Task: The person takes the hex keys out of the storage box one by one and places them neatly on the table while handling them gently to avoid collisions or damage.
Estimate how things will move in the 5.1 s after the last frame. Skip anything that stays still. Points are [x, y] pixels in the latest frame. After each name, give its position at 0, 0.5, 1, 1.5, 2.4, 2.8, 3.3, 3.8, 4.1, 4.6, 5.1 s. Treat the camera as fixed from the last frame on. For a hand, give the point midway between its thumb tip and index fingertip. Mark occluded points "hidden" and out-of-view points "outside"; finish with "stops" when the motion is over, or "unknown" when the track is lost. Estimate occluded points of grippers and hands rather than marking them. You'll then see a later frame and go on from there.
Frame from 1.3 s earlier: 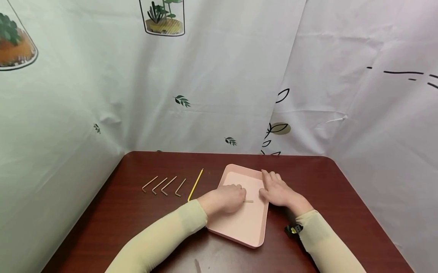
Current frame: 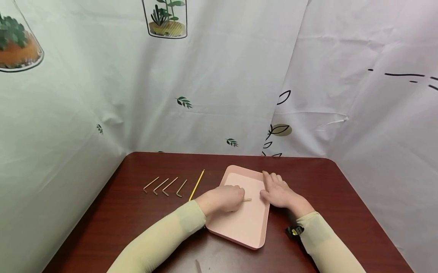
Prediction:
small metal hex key: [246, 199] [244, 195] [243, 192] [242, 190] [229, 185] [222, 183] [212, 182] [205, 182] [202, 181] [192, 181] [184, 181]
left hand: [236, 202] [234, 200] [233, 196] [231, 194] [218, 188] [211, 189] [198, 189] [192, 188] [188, 189] [179, 189] [171, 189]

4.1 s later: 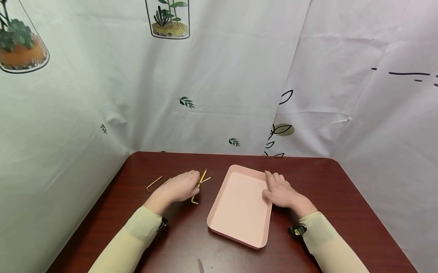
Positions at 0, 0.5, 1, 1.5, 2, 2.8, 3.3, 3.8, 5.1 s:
small metal hex key: [204, 180] [195, 180] [187, 180] [178, 179] [169, 177] [155, 177] [150, 178] stops
left hand: [190, 188] [182, 188] [174, 188] [165, 187] [156, 187] [143, 186] [138, 187] stops

